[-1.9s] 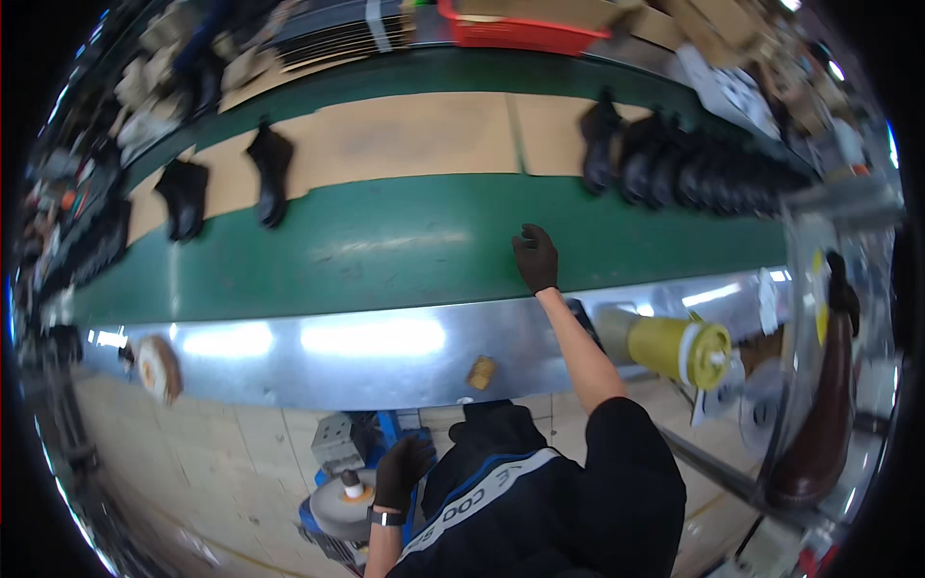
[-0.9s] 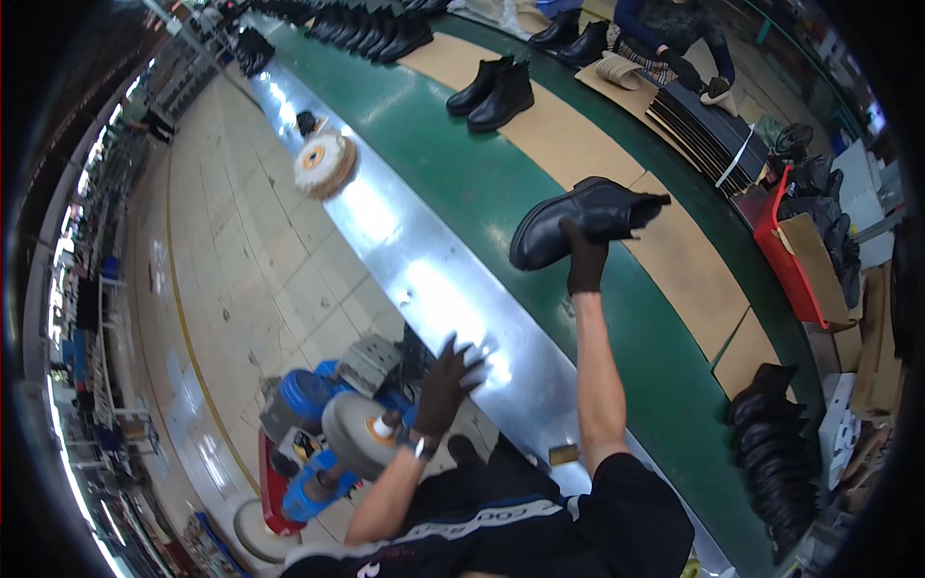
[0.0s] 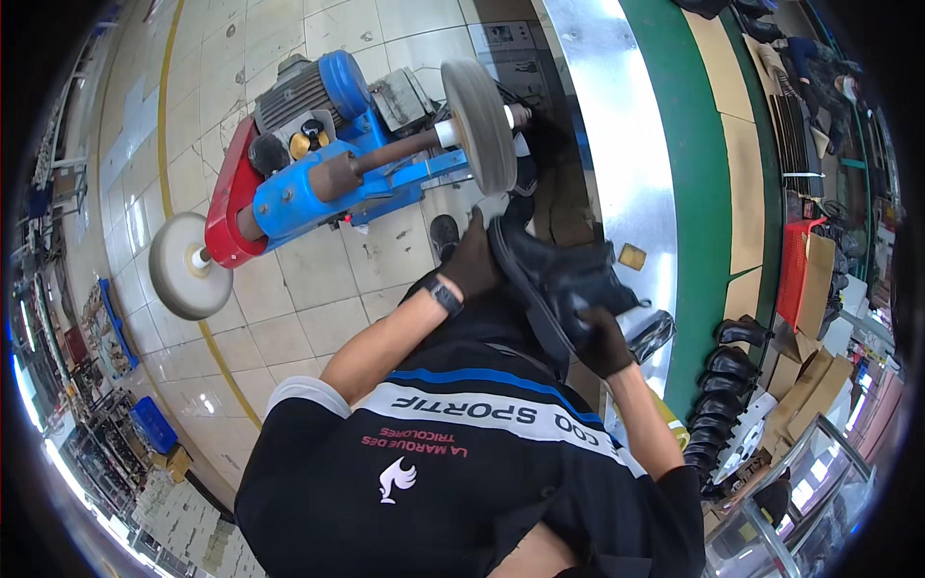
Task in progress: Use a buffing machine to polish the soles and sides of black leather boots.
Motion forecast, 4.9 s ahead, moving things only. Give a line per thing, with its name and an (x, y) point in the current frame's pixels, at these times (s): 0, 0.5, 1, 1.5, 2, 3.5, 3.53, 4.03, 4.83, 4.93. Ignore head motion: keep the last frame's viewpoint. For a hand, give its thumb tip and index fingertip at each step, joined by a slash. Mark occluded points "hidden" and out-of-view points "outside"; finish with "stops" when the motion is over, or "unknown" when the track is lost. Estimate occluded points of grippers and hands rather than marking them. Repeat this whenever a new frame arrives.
black leather ankle boot: (558, 286) (515, 213) (514, 246) (492, 227) (531, 227) (522, 237) (515, 236) (522, 243) (515, 249) (526, 250)
left hand: (509, 232)/(528, 235) (450, 148)/(490, 146) (461, 191)/(501, 197) (470, 185)/(490, 187) (470, 184)/(486, 183) (460, 201)/(479, 208) (463, 193)/(483, 198) (470, 189)/(493, 192) (490, 231)/(488, 209) (503, 231)/(503, 209)
right hand: (577, 315)/(562, 302) (526, 198)/(504, 198) (526, 310)/(535, 243) (518, 273)/(503, 223) (550, 236)/(521, 233) (526, 234)/(508, 233) (522, 227)/(505, 226) (528, 241)/(517, 235) (543, 282)/(529, 240) (557, 284)/(535, 248)

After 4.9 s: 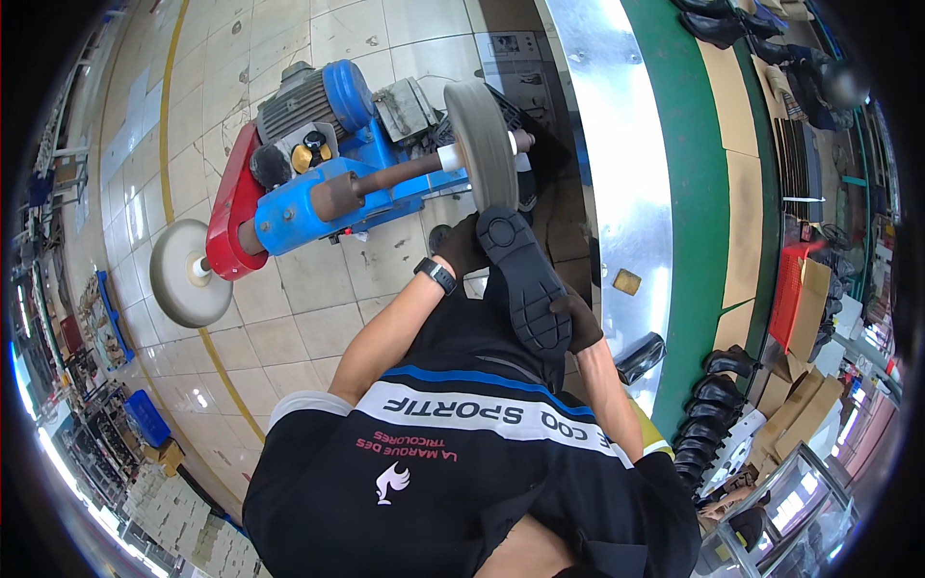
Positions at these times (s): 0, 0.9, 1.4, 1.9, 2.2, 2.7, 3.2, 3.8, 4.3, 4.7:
black leather ankle boot: (523, 277) (526, 241) (523, 238) (541, 276) (506, 242) (495, 245) (499, 256) (487, 257) (632, 310) (780, 360)
left hand: (501, 250)/(502, 229) (487, 218)/(497, 195) (478, 225)/(484, 207) (475, 235)/(486, 243) (451, 201)/(463, 206) (450, 264)/(463, 247) (430, 300)/(443, 264) (418, 238)/(418, 211) (501, 287)/(512, 275) (708, 335)/(708, 327)
right hand: (552, 309)/(532, 271) (548, 263)/(507, 237) (537, 254)/(506, 231) (523, 293)/(547, 254) (513, 214)/(487, 225) (507, 225)/(487, 229) (477, 274)/(499, 228) (512, 212)/(473, 219) (555, 293)/(562, 269) (666, 295)/(692, 314)

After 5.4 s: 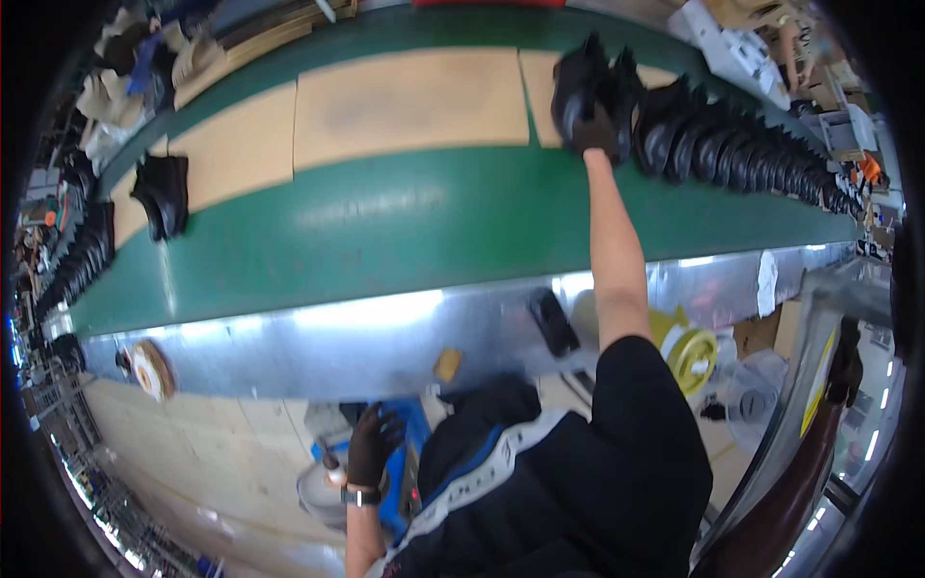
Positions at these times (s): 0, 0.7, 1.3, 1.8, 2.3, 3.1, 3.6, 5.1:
black leather ankle boot: (172, 195) (172, 195) (172, 195) (172, 195) (172, 195) (172, 195) (172, 195) (293, 338)
black smartphone: (552, 322) (532, 308) (391, 454) (386, 435) (388, 434) (386, 407) (543, 272) hidden
left hand: (377, 418)/(380, 402) (446, 437)/(438, 419) (425, 423)/(413, 426) (422, 422)/(408, 430) (418, 434)/(408, 435) (405, 436)/(391, 413) (437, 453)/(444, 449) (240, 458)/(223, 445)
right hand: (573, 114)/(593, 105) (533, 311)/(553, 275) (406, 448)/(382, 417) (408, 436)/(378, 407) (408, 443)/(379, 410) (412, 428)/(381, 392) (520, 264)/(544, 244) (221, 404)/(221, 391)

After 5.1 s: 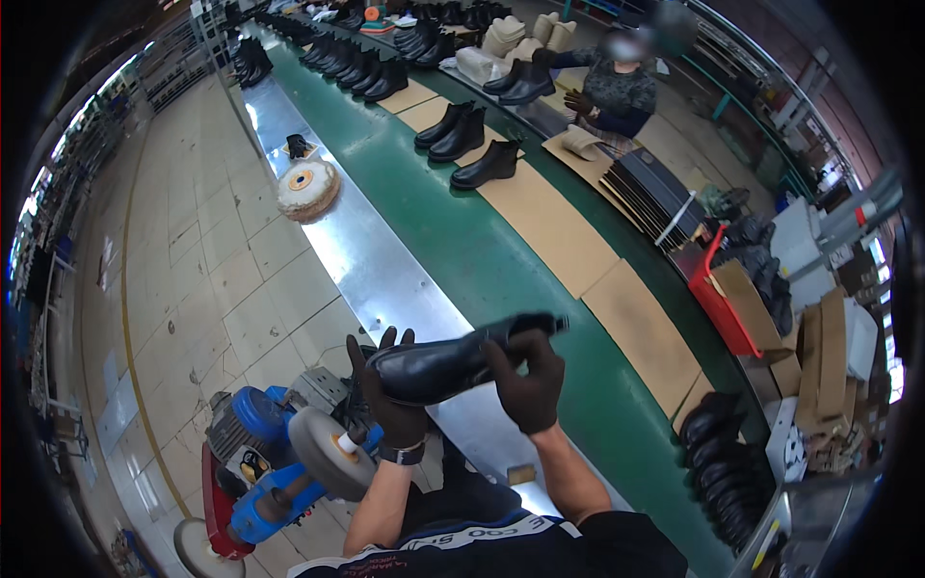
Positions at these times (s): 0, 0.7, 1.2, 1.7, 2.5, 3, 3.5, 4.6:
black leather ankle boot: (455, 363) (531, 483) (481, 425) (475, 469) (495, 423) hidden hidden hidden
left hand: (385, 371)/(365, 339) (411, 489)/(431, 480) (368, 448)/(393, 432) (376, 462)/(405, 449) (384, 443)/(401, 433) (373, 518)/(372, 526) outside (181, 515)/(187, 522)
right hand: (492, 348)/(508, 346) (497, 544)/(495, 520) (427, 483)/(418, 483) (423, 533)/(402, 496) (436, 464)/(425, 467) (500, 464)/(496, 465) (474, 451)/(475, 454) (335, 573)/(344, 572)

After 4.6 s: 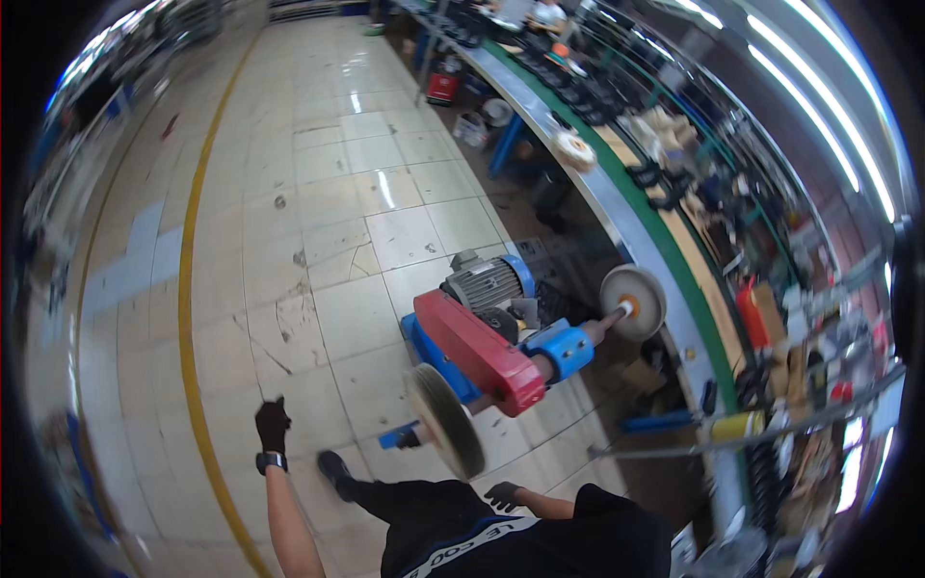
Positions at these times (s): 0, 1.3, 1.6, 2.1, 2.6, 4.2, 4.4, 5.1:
black leather ankle boot: hidden hidden (557, 220) (557, 220) (559, 221) (407, 138) (392, 162) (351, 430)
left hand: (280, 405)/(282, 419) (359, 168)/(366, 170) (380, 193)/(380, 197) (481, 193)/(480, 194) (487, 194)/(484, 194) (468, 207)/(472, 240) (463, 227)/(471, 261) (417, 410)/(449, 414)
right hand: (481, 495)/(482, 497) (451, 281)/(452, 289) (522, 222)/(519, 230) (563, 245)/(559, 249) (552, 250)/(548, 249) (359, 164)/(343, 189) (331, 185)/(315, 212) (271, 476)/(287, 489)

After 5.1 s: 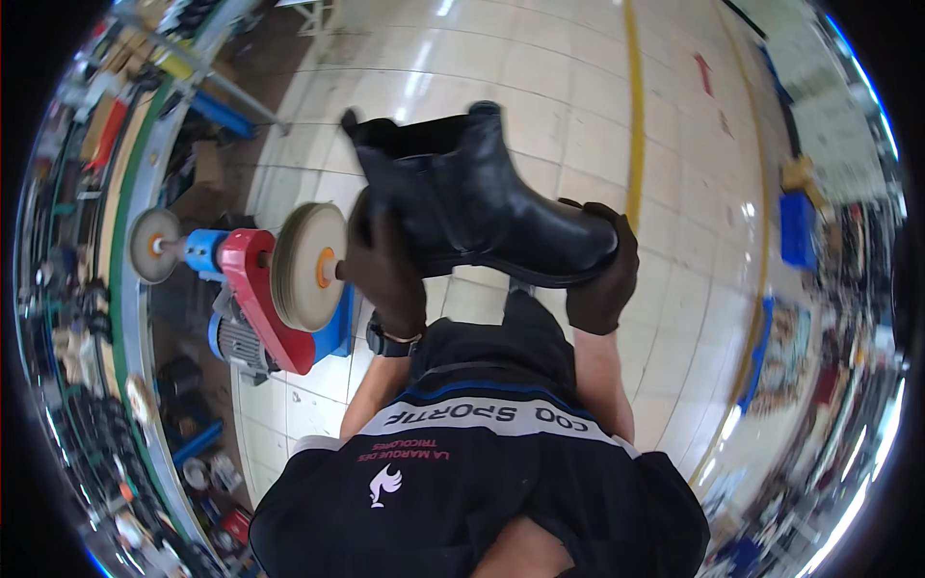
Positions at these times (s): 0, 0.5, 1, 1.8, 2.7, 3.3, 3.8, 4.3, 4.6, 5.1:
black leather ankle boot: (470, 210) (409, 22) outside (203, 71) (143, 154) (170, 195) (155, 195) (133, 192) (144, 192) (156, 187)
left hand: (395, 216)/(366, 193) (421, 96)/(396, 108) (308, 28)/(294, 49) (240, 88)/(232, 97) (202, 201)/(196, 191) (216, 235)/(212, 232) (210, 220)/(191, 212) (182, 191)/(184, 205) (203, 226)/(196, 222) (211, 224)/(202, 215)
right hand: (601, 226)/(590, 206) (436, 64)/(442, 30) outside (204, 81)/(205, 108) (162, 133)/(170, 145) (197, 177)/(195, 185) (170, 171)/(171, 197) (165, 153)/(170, 164) (161, 161)/(173, 171) (184, 145)/(186, 158)

